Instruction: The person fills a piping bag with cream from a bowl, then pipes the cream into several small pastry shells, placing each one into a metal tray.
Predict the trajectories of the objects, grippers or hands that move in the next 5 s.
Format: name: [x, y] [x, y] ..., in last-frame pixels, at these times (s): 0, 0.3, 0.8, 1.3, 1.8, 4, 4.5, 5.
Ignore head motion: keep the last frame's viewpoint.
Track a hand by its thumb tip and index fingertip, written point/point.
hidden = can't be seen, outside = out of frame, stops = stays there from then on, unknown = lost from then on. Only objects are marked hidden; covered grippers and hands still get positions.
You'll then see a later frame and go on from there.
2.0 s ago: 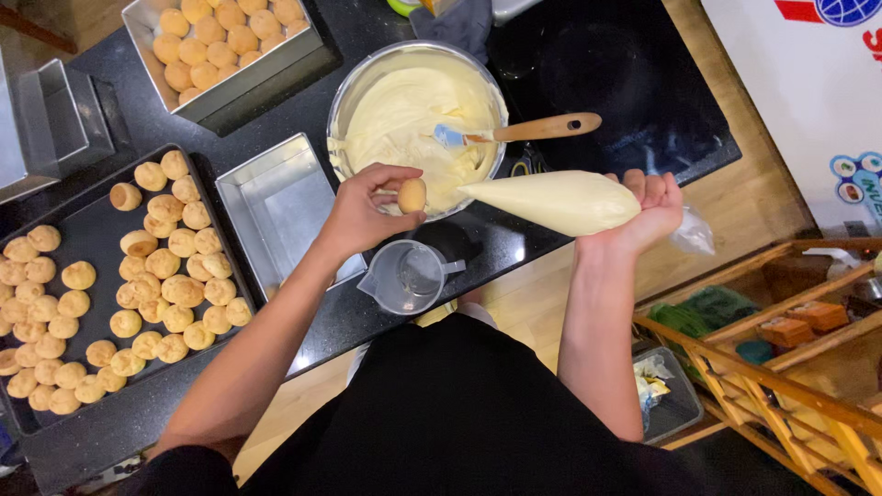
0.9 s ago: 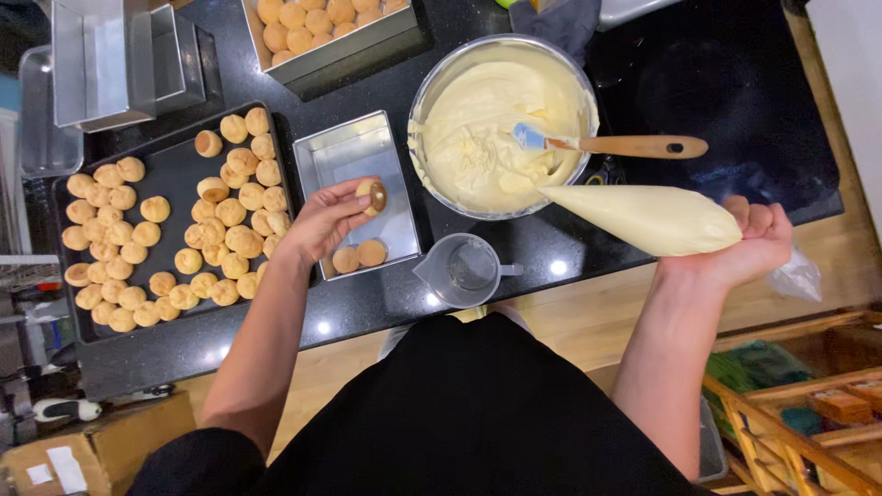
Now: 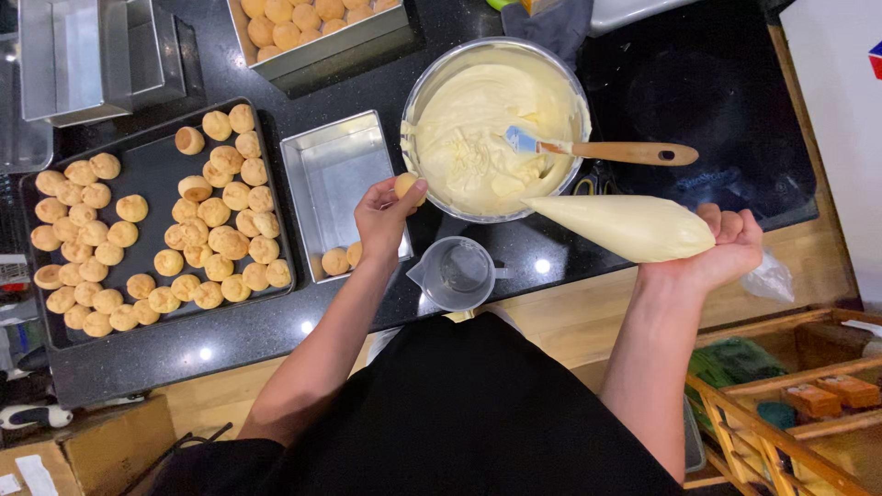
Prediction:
piping bag of cream: [641, 227] [648, 227] [638, 221] [529, 116] [510, 84] [597, 231] [572, 200] [537, 165]
small round pastry shell: [407, 186] [381, 202] [394, 255] hidden hidden [390, 229] hidden hidden
small round pastry shell: [109, 252] [109, 252] [109, 252] [109, 252] [109, 252] hidden [355, 153] [396, 150]
left hand: [417, 186]/[403, 181] [378, 194]/[376, 187] [373, 263]/[392, 247] [508, 183]/[474, 75] [508, 49]/[559, 85] [109, 191]/[110, 191] [348, 156]/[372, 138] [383, 160]/[406, 134]
right hand: [751, 215]/[727, 246] [757, 214]/[735, 245] [746, 203]/[724, 237] [499, 99]/[498, 94] [508, 129]/[508, 83] [699, 267]/[652, 249] [692, 215]/[625, 210] [673, 153]/[591, 151]

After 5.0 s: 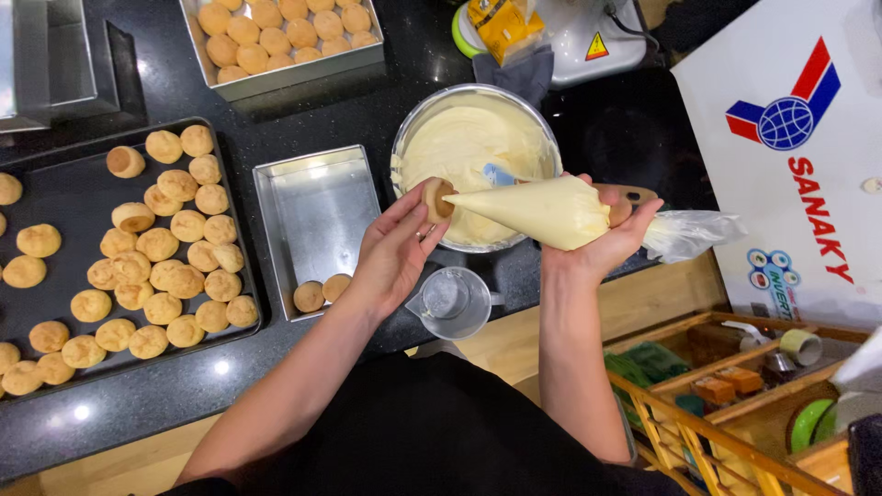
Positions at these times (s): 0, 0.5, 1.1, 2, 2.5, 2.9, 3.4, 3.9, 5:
piping bag of cream: [554, 212] [548, 208] [543, 207] [538, 205] [538, 205] [539, 207] [548, 211] [555, 209] [572, 214]
small round pastry shell: [438, 200] [437, 205] [430, 205] [429, 205] [429, 207] [433, 207] [446, 207] [457, 210] [453, 212]
left hand: [421, 208]/[434, 183] [424, 215]/[429, 186] [417, 215]/[424, 185] [414, 214]/[422, 187] [415, 216]/[422, 189] [418, 215]/[425, 187] [426, 216]/[433, 188] [433, 215]/[441, 192] [442, 231]/[430, 184]
right hand: [666, 207]/[607, 204] [660, 183]/[613, 216] [645, 175]/[603, 213] [634, 172]/[595, 212] [632, 173]/[594, 212] [633, 172]/[597, 215] [644, 177]/[607, 220] [648, 184]/[615, 213] [654, 206]/[627, 222]

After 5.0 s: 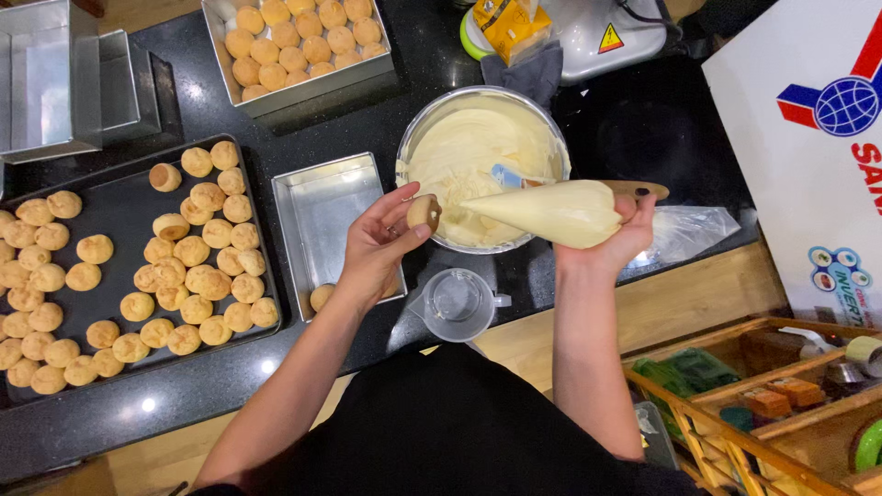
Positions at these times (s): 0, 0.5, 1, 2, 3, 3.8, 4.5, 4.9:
piping bag of cream: [568, 214] [591, 221] [543, 224] [615, 261] [605, 258] stops
small round pastry shell: [423, 214] [398, 212] [438, 210] [356, 240] [373, 250] [365, 259] stops
left hand: [427, 232]/[417, 187] [394, 223]/[392, 193] [432, 223]/[431, 198] [370, 253]/[350, 219] [381, 238]/[349, 219] [311, 238]/[290, 233] [359, 242]/[351, 208] [355, 220]/[337, 200]
right hand: [656, 204]/[623, 221] [684, 211]/[649, 235] [634, 217]/[595, 234] [727, 276]/[682, 289] [714, 268]/[669, 286] [713, 261]/[671, 282] stops

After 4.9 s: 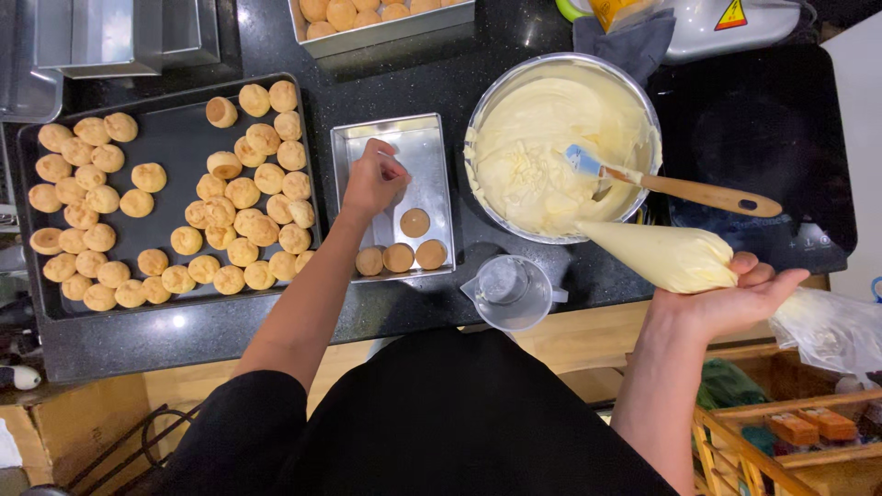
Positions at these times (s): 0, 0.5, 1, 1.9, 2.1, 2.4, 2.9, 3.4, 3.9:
piping bag of cream: [675, 256] [676, 254] [673, 252] [672, 243] [672, 239] [676, 241] [672, 235] [659, 216] [644, 236]
small round pastry shell: [415, 222] [415, 222] [415, 222] [406, 229] [405, 231] [403, 231] [392, 226] stops
left hand: [408, 178]/[392, 153] [393, 163]/[370, 154] [443, 224]/[396, 184] [408, 232]/[398, 195] [405, 227]/[396, 198] [400, 219]/[384, 197] [368, 218]/[338, 211] [314, 243]/[295, 248] [303, 254]/[294, 256]
right hand: [812, 280]/[751, 296] [810, 276]/[750, 294] [809, 276]/[748, 292] [805, 258]/[745, 276] [805, 256]/[745, 275] [806, 257]/[747, 275] [806, 251]/[746, 268] [794, 218]/[738, 238] [784, 216]/[716, 240]

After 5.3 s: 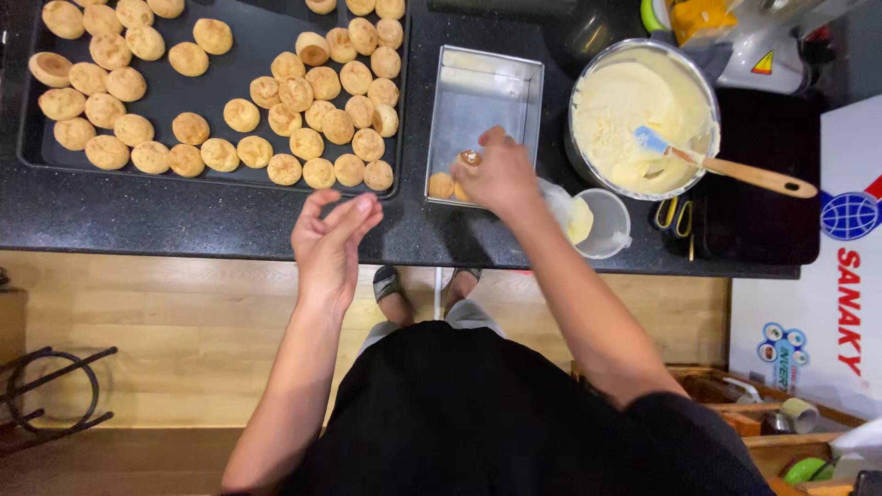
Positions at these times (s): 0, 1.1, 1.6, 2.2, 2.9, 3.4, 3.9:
small round pastry shell: [469, 163] hidden [438, 153] stops
off-white paper tissue: hidden hidden hidden outside [548, 10] [264, 63] [182, 346]
left hand: [360, 205]/[338, 192] [336, 253]/[314, 241] [252, 328]/[207, 341] [289, 328]/[206, 363] [235, 351]/[247, 317] [104, 488]/[134, 382] [119, 479]/[135, 367]
right hand: [454, 169]/[487, 143] [437, 173]/[437, 141] [525, 226]/[522, 209] [700, 34]/[732, 14] unknown

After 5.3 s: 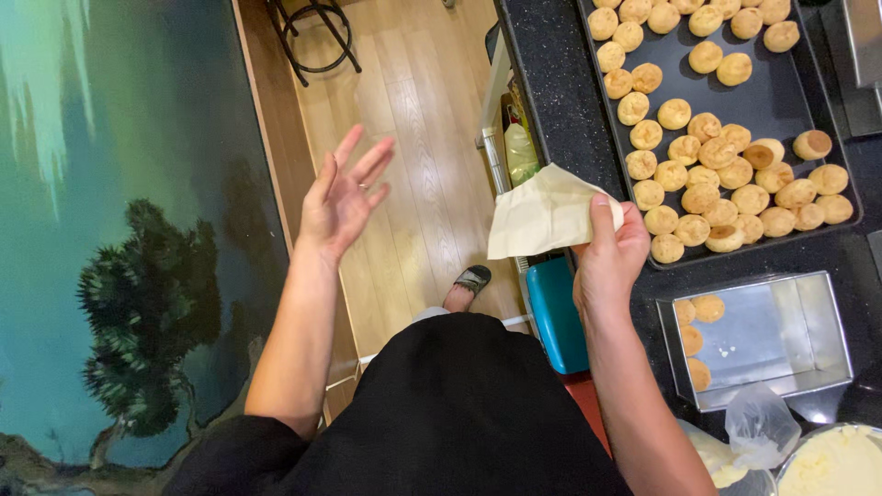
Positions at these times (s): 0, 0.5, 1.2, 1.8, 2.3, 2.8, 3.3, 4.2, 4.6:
off-white paper tissue: [549, 214] [494, 198] [498, 218] [595, 196] [541, 205] [559, 218] [513, 209] [514, 238] [528, 240]
left hand: [337, 160]/[356, 129] [493, 213]/[492, 156] [495, 222]/[495, 209] [454, 214]/[473, 157] [440, 200]/[507, 167] [477, 241]/[485, 187] [479, 210]/[455, 160] [489, 229]/[500, 222] [471, 217]/[503, 205]
right hand: [603, 197]/[597, 208] [528, 173]/[513, 170] [536, 199]/[540, 212] [654, 196]/[655, 214] [601, 202]/[581, 192] [609, 208]/[582, 194] [557, 203]/[549, 211] [537, 241]/[534, 232] [579, 245]/[565, 243]

